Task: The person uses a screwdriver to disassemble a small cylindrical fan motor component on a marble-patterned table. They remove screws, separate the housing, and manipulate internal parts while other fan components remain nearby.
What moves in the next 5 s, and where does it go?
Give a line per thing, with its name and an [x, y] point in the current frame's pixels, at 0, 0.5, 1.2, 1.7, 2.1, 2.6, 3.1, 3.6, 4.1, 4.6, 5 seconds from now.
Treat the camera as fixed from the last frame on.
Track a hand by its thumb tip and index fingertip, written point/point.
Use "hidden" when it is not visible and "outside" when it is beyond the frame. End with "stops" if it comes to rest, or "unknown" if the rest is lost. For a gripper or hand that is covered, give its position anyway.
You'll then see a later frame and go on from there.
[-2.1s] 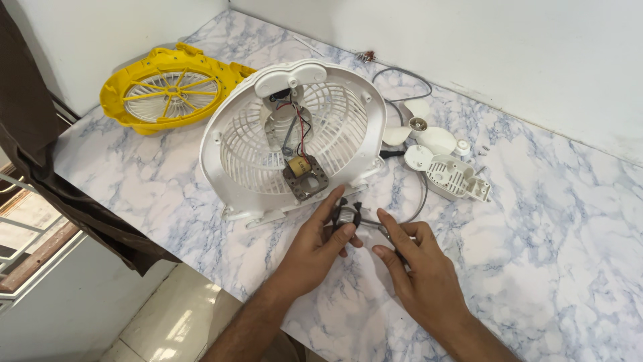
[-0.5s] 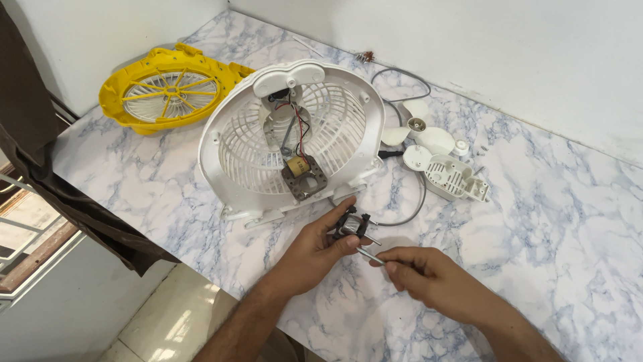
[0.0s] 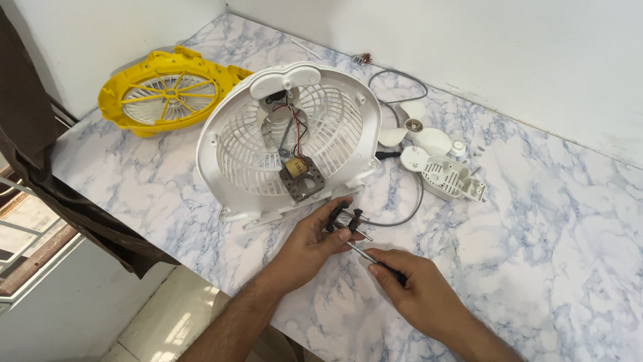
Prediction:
black-handled screwdriver: [380, 264] [382, 263] [369, 269] stops
left hand: [349, 231]/[351, 202] [348, 230]/[347, 199] [331, 212]/[348, 204] stops
right hand: [373, 273]/[365, 259] [384, 274]/[373, 244] [370, 272]/[354, 261] [368, 283]/[358, 251] [372, 271]/[354, 265] [371, 276]/[362, 250] [363, 276]/[355, 257] [369, 267]/[361, 255] stops

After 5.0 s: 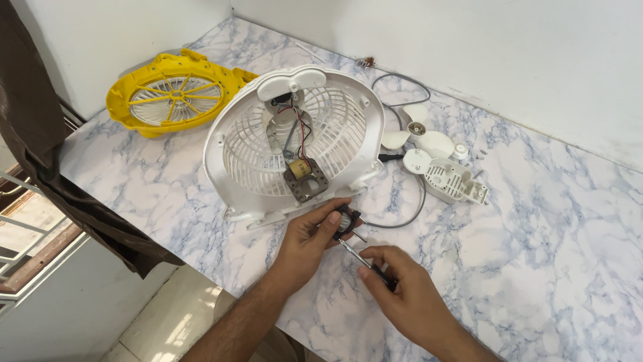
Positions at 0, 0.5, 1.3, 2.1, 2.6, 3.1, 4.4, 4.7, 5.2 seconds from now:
small cylindrical motor rotor with black brackets: [345, 220] [343, 219] [342, 219] [343, 218] [343, 218] [353, 232] [364, 226] [362, 226] [373, 229]
black-handled screwdriver: [371, 267] [369, 264] [369, 267] [369, 263] [378, 268] [389, 252] [401, 241] [392, 240] [397, 236]
right hand: [362, 272]/[361, 256] [365, 270]/[362, 257] [362, 278]/[364, 256] [363, 270]/[358, 253] [363, 271]/[367, 259] [368, 249]/[369, 240] [379, 244]/[376, 242] [374, 249]/[376, 218] [376, 245]/[374, 228]

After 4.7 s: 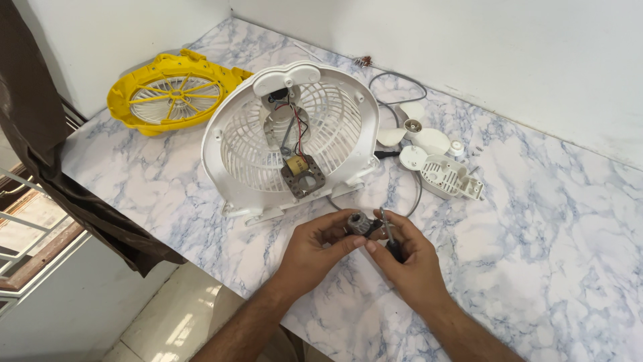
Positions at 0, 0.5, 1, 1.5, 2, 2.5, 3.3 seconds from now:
small cylindrical motor rotor with black brackets: [361, 224] [372, 227] [376, 227] [374, 224] [379, 228] stops
left hand: [361, 243]/[360, 213] [358, 244]/[368, 215] [361, 244]/[367, 219] [360, 246]/[361, 221] [362, 245]/[366, 222] [362, 245]/[367, 219] [361, 243]/[362, 239]

